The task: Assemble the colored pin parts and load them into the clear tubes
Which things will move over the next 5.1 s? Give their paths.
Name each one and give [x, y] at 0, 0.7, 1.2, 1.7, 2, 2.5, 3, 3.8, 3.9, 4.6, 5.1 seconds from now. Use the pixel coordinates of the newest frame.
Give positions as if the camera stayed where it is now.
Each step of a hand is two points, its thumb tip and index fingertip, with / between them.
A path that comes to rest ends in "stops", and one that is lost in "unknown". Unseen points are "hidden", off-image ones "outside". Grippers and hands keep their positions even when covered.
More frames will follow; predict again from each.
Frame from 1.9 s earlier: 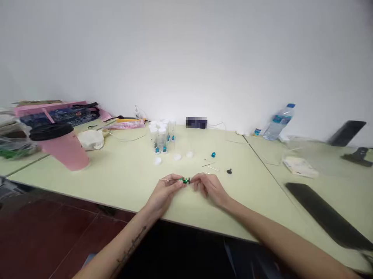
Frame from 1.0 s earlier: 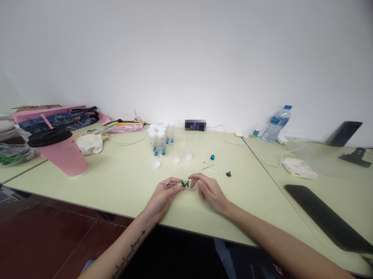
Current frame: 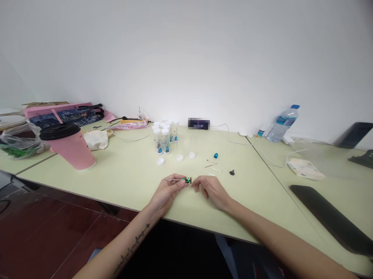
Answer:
green pin with metal stem: [188, 181] [189, 184] [190, 186] [188, 186] [198, 178] [199, 180] [215, 155] [198, 162] [198, 162] [183, 169] [186, 168]
clear plastic tube: [180, 150] [180, 150] [180, 150] [180, 150] [180, 150] [181, 148] [191, 162] [192, 163] [192, 163] [188, 169] [187, 161]
left hand: [186, 181]/[185, 179] [190, 187]/[187, 184] [192, 187]/[193, 186] [192, 183]/[197, 181] [200, 172]/[201, 173] [186, 149]/[182, 144] [193, 166]/[195, 160] [193, 168]/[194, 159] [193, 168]/[193, 159] [195, 176]/[195, 161] [191, 162]/[189, 157]
right hand: [201, 177]/[193, 188] [192, 188]/[192, 190] [191, 194]/[195, 202] [204, 172]/[202, 166] [213, 163]/[209, 167] [210, 168]/[207, 173] [233, 152]/[231, 155] [218, 160]/[213, 158] [218, 160]/[212, 158] [208, 182]/[194, 169] [228, 159]/[224, 159]

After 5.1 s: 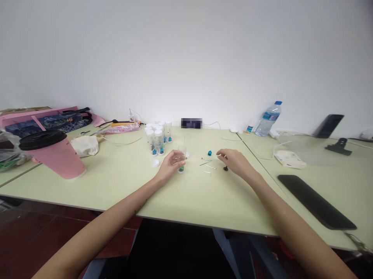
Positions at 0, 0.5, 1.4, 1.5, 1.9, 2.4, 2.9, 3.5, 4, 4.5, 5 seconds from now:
white round cap: [156, 163] [156, 163] hidden hidden hidden [185, 185] [195, 188] [198, 178] [201, 171] [196, 168] [199, 171]
black pin base: [226, 168] [223, 168] [219, 167] [218, 167] [216, 167] [214, 166] [212, 166] hidden hidden hidden hidden
left hand: [186, 162]/[183, 157] [187, 173]/[183, 163] [161, 148]/[162, 149] [160, 154]/[159, 153] [160, 167]/[162, 160] [186, 190]/[189, 179] [195, 192]/[200, 184] [206, 182]/[207, 179] [204, 174]/[203, 168] [198, 173]/[200, 164] [203, 178]/[203, 166]
right hand: [221, 155]/[218, 156] [225, 166]/[227, 170] [220, 158]/[219, 163] [219, 158]/[218, 163] [218, 166]/[215, 166] [218, 166]/[215, 168] [214, 163]/[212, 167] [212, 166]/[204, 161] [210, 169]/[207, 166] [203, 179]/[202, 166] [212, 166]/[206, 166]

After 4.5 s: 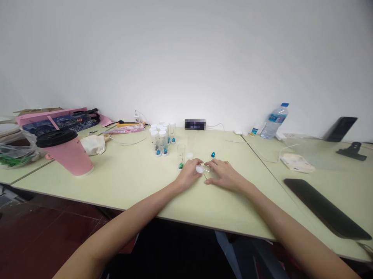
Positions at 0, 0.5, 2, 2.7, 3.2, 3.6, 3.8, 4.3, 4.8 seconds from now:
green pin with metal stem: [181, 165] [181, 165] [185, 166] [187, 167] [187, 165] [181, 159] [180, 159] [177, 158] [177, 158]
clear plastic tube: [181, 157] [181, 157] [185, 159] [187, 160] [188, 159] [182, 154] [182, 153] [178, 150] [178, 150]
clear plastic tube: [191, 148] [191, 148] [191, 148] [191, 148] [191, 148] [191, 148] [191, 148] [191, 148] [193, 159]
white round cap: [199, 169] [202, 172] [203, 173] [203, 173] [203, 173] [203, 173] [203, 171] [209, 167] [209, 167]
left hand: [201, 174]/[203, 164] [206, 179]/[206, 167] [186, 160]/[187, 155] [188, 167]/[188, 157] [190, 169]/[190, 162] [184, 162]/[184, 155] [183, 163]/[182, 155] [176, 159]/[175, 152] [177, 163]/[175, 152]
right hand: [206, 180]/[205, 167] [215, 168]/[209, 167] [225, 163]/[223, 168] [210, 168]/[207, 169] [213, 167]/[213, 171] [208, 167]/[207, 166] [202, 174]/[202, 171] [193, 154]/[197, 144] [191, 163]/[191, 161]

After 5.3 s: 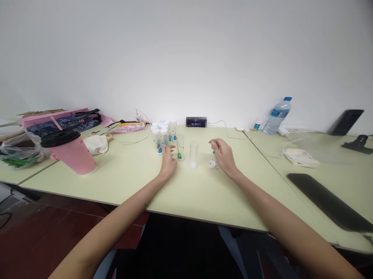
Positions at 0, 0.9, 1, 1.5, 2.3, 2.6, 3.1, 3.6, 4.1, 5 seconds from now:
green pin with metal stem: [180, 156] [180, 156] [180, 156] [180, 155] [180, 155] [179, 155] [186, 150] [184, 150] [187, 149] [190, 146]
clear plastic tube: [180, 148] [180, 148] [180, 148] [180, 148] [180, 148] [180, 147] [188, 147] [189, 146] [197, 144] [197, 147]
left hand: [174, 160]/[175, 149] [201, 169]/[198, 161] [200, 168]/[198, 161] [191, 157]/[190, 153] [179, 158]/[174, 151] [185, 155]/[180, 149] [188, 141]/[190, 145] [185, 140]/[190, 148] [198, 144]/[193, 147] [197, 147]/[194, 148]
right hand: [214, 142]/[209, 143] [209, 161]/[206, 159] [212, 159]/[206, 159] [219, 154]/[214, 156] [227, 153]/[222, 153] [229, 147]/[225, 145] [247, 131]/[247, 127] unknown

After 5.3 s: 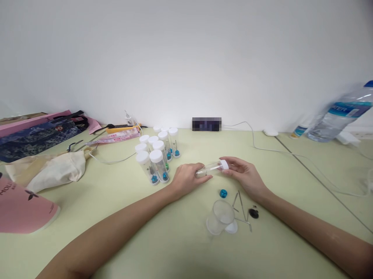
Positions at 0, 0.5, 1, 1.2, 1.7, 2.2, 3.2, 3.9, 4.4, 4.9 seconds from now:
green pin with metal stem: [199, 173] [194, 167] hidden hidden hidden [200, 171] [201, 171] [199, 171] [200, 175] [183, 186]
clear plastic tube: [210, 170] [203, 168] [202, 170] [203, 171] [204, 174] [210, 164] [214, 164] [211, 166] [210, 170] [184, 191]
white round cap: [224, 165] [234, 158] [243, 186] [245, 183] [250, 177] [270, 155] [243, 151] [233, 158] [229, 160] [182, 175]
metal hex key: [235, 200] [235, 200] [235, 201] [232, 197] [232, 179] [237, 150] hidden hidden hidden hidden
left hand: [211, 176]/[206, 174] [207, 175]/[211, 160] [207, 176]/[211, 155] [208, 177]/[211, 155] [208, 177]/[211, 156] [209, 174]/[208, 168] [211, 176]/[214, 167] [211, 175]/[218, 162] [213, 180]/[217, 164] [190, 200]/[188, 190]
right hand: [223, 170]/[221, 160] [234, 159]/[233, 155] [239, 193]/[238, 198] [243, 191]/[248, 201] [242, 179]/[246, 184] [246, 150]/[245, 154] [238, 151]/[231, 147] [232, 162]/[224, 152] [229, 164]/[218, 149] [251, 181]/[237, 178]

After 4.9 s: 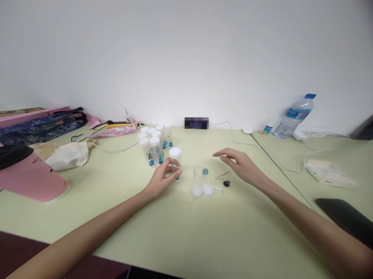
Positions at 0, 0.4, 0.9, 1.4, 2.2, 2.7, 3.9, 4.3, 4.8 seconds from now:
green pin with metal stem: [175, 164] [162, 170] [145, 179] stops
clear plastic tube: [176, 166] [143, 166] stops
clear plastic tube: [198, 181] [198, 181] [198, 181] [190, 183] [189, 226] stops
white round cap: [175, 153] [141, 152] stops
blue pin head: [205, 171] [205, 171] [205, 171] [205, 171] [205, 171] [205, 171] hidden [207, 170] [209, 204]
metal hex key: [222, 175] [222, 175] [218, 179] [216, 177] [215, 177] [219, 175] [219, 172] [223, 165] [213, 197]
left hand: [180, 171]/[179, 166] [151, 171]/[144, 164] [184, 198]/[177, 180] [195, 187]/[191, 173] [182, 178]/[181, 174] [184, 181]/[185, 171] [207, 175]/[212, 166] [208, 174]/[212, 173] [215, 214]/[209, 197]
right hand: [222, 156]/[214, 156] [226, 183]/[223, 180] [222, 185]/[221, 188] [229, 177]/[221, 178] [225, 183]/[225, 187] [229, 176]/[222, 178] [231, 179]/[229, 181] [231, 175]/[230, 175] [217, 200]/[216, 202]

